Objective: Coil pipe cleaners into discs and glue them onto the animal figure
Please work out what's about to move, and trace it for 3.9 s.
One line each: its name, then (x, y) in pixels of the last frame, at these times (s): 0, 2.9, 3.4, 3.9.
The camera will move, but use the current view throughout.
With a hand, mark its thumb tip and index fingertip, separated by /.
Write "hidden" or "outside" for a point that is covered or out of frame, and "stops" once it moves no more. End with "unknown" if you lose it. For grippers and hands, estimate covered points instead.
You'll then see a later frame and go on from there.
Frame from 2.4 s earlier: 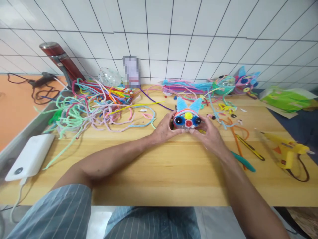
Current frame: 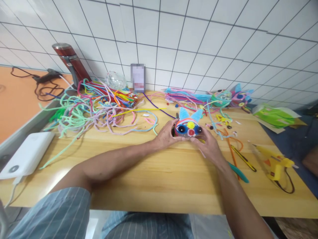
right hand: (190, 137)/(193, 126) (207, 128)/(209, 124) (200, 153)/(196, 151) (153, 180)/(158, 184)

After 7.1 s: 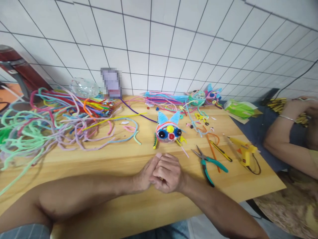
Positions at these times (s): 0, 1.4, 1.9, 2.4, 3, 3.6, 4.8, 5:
right hand: (151, 181)/(156, 180) (145, 173)/(155, 176) (218, 127)/(208, 135) (198, 126)/(195, 133) (194, 120)/(192, 128) (198, 118)/(196, 127) (193, 121)/(192, 129) (192, 122)/(191, 129)

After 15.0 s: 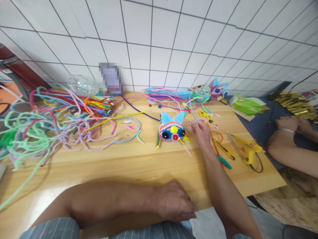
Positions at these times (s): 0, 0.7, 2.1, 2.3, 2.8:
left hand: (192, 217)/(183, 212) (192, 218)/(182, 212) (195, 216)/(188, 209) stops
right hand: (192, 122)/(192, 129) (192, 122)/(192, 129) (196, 111)/(196, 113) (192, 111)/(192, 113) (198, 108)/(200, 111)

